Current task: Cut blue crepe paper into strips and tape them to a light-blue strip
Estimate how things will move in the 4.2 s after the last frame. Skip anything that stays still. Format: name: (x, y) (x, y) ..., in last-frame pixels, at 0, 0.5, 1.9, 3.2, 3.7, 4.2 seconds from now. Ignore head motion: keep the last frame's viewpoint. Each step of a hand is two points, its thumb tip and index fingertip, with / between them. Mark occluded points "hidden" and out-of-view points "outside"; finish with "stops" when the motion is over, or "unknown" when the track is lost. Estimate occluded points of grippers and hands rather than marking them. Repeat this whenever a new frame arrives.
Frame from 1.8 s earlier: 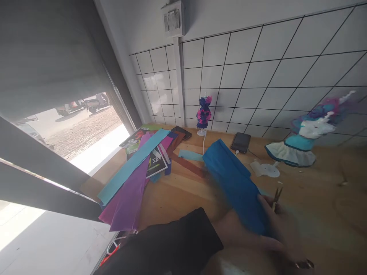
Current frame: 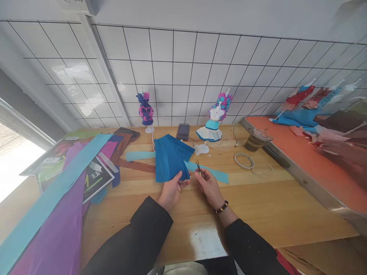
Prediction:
black and yellow thread snips: (201, 171) (203, 199) (201, 192) (193, 197) (192, 196) (191, 194)
left hand: (184, 171)/(186, 169) (186, 174)/(185, 176) (188, 180)/(187, 184) unknown
right hand: (196, 173)/(196, 172) (203, 188)/(195, 195) (202, 183)/(193, 190) (194, 187)/(188, 196) stops

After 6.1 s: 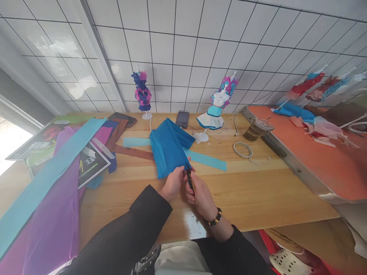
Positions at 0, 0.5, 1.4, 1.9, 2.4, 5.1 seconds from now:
dark blue crepe paper sheet: (169, 147) (169, 147) (169, 145) (170, 146) (170, 147) (161, 159)
black and yellow thread snips: (190, 180) (188, 175) (195, 187) (200, 164) (199, 166) (184, 124)
left hand: (185, 166)/(191, 159) (184, 167)/(190, 159) (181, 164)/(187, 156) (186, 167)/(192, 161) (188, 166)/(188, 160) (176, 195)/(180, 195)
right hand: (192, 171)/(187, 182) (190, 168)/(185, 178) (198, 177)/(189, 186) (190, 165)/(191, 167) (189, 167)/(189, 165) (176, 124)/(176, 126)

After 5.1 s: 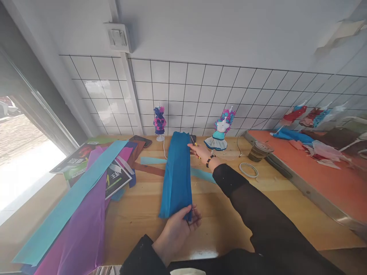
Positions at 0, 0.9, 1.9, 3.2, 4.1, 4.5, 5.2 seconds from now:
dark blue crepe paper sheet: (177, 174) (188, 165) stops
black and yellow thread snips: (194, 145) (208, 173) (219, 182) (214, 206) stops
left hand: (192, 207)/(195, 207) (203, 188)/(209, 189) (200, 184)/(204, 184) (196, 181)/(203, 181) (199, 182)/(205, 182) stops
right hand: (189, 145)/(188, 147) (203, 176)/(200, 177) (214, 183)/(209, 185) (213, 193)/(205, 203) (209, 189)/(206, 203) (212, 188)/(208, 205) (210, 188)/(209, 206)

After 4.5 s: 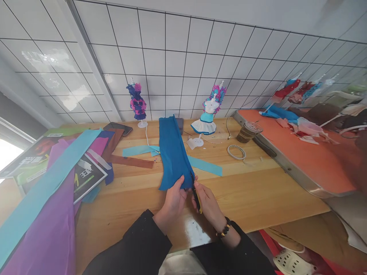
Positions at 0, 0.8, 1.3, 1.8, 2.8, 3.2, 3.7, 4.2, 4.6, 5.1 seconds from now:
dark blue crepe paper sheet: (173, 154) (173, 153) (174, 153) (173, 152) (181, 164) (182, 168) (184, 168) (182, 168) (177, 166) (172, 165)
black and yellow thread snips: (196, 198) (196, 198) (197, 198) (201, 203) (215, 178) (216, 191) (215, 183) (206, 182) (202, 175) (200, 172)
right hand: (197, 180)/(193, 198) (195, 180)/(194, 199) (195, 180)/(194, 198) (202, 192)/(195, 202) (209, 187)/(221, 194) (208, 199)/(219, 204) (207, 188)/(215, 197) (200, 188)/(208, 195) (196, 179)/(201, 188) (193, 177)/(198, 185)

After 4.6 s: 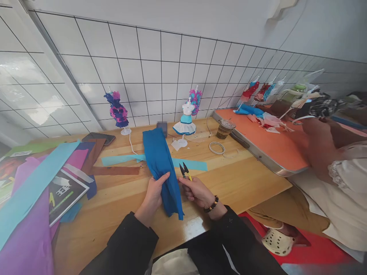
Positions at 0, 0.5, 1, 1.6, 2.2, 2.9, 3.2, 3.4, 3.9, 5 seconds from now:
black and yellow thread snips: (186, 173) (183, 170) (189, 172) (192, 170) (191, 174) (203, 185) (201, 205) (201, 210) (197, 202) (201, 198)
left hand: (171, 173)/(169, 171) (166, 170)/(163, 170) (171, 173)/(168, 170) (176, 178)/(177, 173) (176, 176)/(177, 173) (176, 178)/(175, 173) (178, 179)/(176, 172) (177, 179)/(176, 172) (179, 181)/(178, 175) (178, 179)/(176, 174)
right hand: (180, 177)/(186, 185) (177, 175)/(183, 183) (182, 176)/(192, 184) (184, 177)/(191, 182) (184, 179)/(193, 185) (205, 181)/(197, 190) (201, 194)/(194, 205) (198, 194)/(191, 208) (194, 190)/(189, 204) (198, 185)/(197, 206)

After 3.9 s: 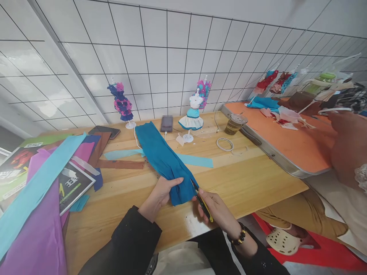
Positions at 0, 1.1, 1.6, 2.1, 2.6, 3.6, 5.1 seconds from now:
black and yellow thread snips: (202, 202) (207, 198) (203, 198) (199, 196) (199, 195) (199, 195) (208, 176)
right hand: (200, 189)/(193, 202) (204, 184)/(202, 205) (199, 183)/(198, 203) (196, 181)/(194, 199) (196, 180)/(194, 197) (196, 180)/(196, 198) (209, 171)/(205, 183)

